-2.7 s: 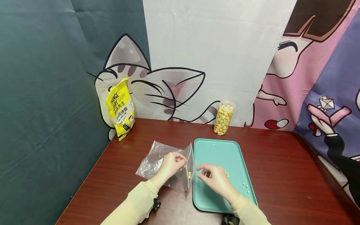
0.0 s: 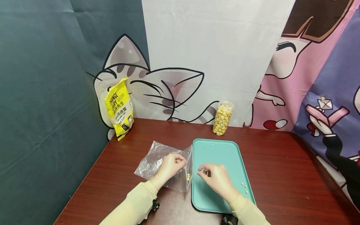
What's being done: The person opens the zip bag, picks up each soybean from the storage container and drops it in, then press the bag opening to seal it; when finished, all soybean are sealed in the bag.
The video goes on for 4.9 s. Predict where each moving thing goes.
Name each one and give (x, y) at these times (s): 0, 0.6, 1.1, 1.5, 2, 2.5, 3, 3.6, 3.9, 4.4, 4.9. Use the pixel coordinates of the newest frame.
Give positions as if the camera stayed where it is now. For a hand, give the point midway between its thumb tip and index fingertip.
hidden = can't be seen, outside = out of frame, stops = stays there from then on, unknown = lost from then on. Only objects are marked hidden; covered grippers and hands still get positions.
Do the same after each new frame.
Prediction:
soybean: (226, 176) (226, 176) (226, 176) (226, 176) (226, 176) (226, 175) (227, 176) (212, 170) (197, 166) (194, 164) (190, 172)
right hand: (198, 174) (196, 173) (213, 173) (229, 174) (227, 179) (227, 179) (228, 178) (212, 171) (197, 168) (194, 165) (213, 162)

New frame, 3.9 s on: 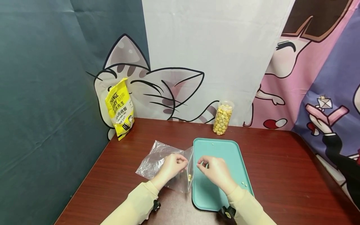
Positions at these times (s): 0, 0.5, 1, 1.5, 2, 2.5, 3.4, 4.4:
soybean: (197, 165) (194, 163) (190, 171) hidden hidden hidden hidden hidden
soybean: hidden hidden hidden hidden (225, 173) (225, 172) (198, 166) hidden
right hand: (198, 167) (195, 164) (214, 161) (224, 170) (228, 175) (227, 174) (199, 167) (204, 166)

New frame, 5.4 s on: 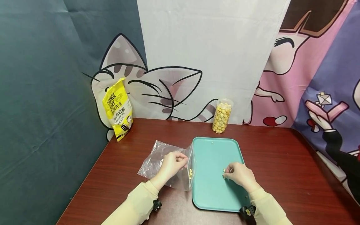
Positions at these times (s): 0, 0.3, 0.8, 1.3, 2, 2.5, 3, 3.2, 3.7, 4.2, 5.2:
soybean: (224, 175) (224, 175) (223, 175) (223, 175) (205, 166) (193, 164) hidden hidden hidden hidden hidden
right hand: (226, 177) (225, 177) (226, 177) (226, 177) (206, 169) (194, 165) (210, 162) (215, 162) (224, 169) (227, 174) (222, 171)

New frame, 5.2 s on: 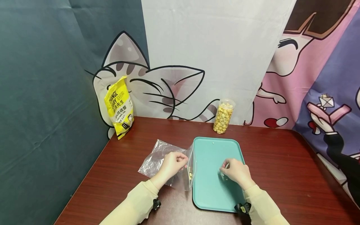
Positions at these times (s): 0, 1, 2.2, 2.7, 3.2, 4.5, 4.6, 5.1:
soybean: (221, 169) (194, 169) hidden hidden hidden hidden hidden hidden
soybean: (227, 180) (227, 180) (227, 180) (227, 180) (226, 180) (204, 167) (200, 167) (199, 164)
right hand: (223, 171) (194, 170) (217, 168) (228, 177) (228, 181) (204, 168) (201, 169) (200, 166)

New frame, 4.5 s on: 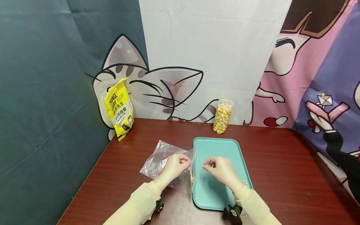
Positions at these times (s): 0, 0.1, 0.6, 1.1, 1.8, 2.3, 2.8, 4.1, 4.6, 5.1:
soybean: (224, 170) (224, 170) (224, 170) (224, 170) (224, 170) (223, 170) (218, 168) (197, 168) hidden hidden
right hand: (204, 168) (200, 168) (200, 165) (212, 162) (225, 171) (225, 172) (219, 169) (197, 170) (208, 167) (219, 169)

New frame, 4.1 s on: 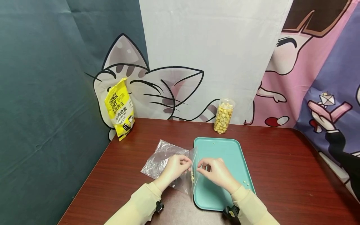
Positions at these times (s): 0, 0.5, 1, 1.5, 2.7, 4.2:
soybean: (224, 175) (224, 175) (224, 175) (224, 175) (212, 169) hidden
right hand: (197, 170) (208, 168) (220, 169) (225, 176) (212, 171) (210, 169)

